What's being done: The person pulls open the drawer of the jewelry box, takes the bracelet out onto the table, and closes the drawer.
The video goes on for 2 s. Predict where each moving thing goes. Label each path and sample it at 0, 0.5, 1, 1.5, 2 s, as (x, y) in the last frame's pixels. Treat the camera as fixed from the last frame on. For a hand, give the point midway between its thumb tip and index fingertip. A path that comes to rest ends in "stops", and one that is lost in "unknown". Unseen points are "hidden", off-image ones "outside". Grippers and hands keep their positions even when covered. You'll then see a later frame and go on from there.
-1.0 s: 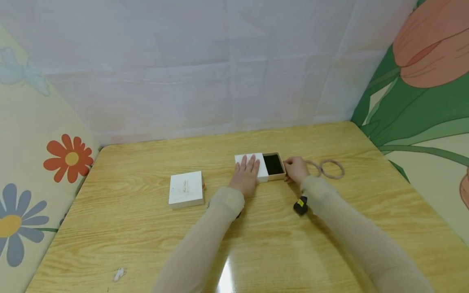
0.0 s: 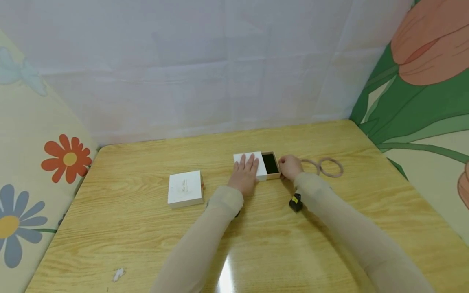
right hand: (282, 165) (278, 166) (276, 167) (273, 166) (271, 167)

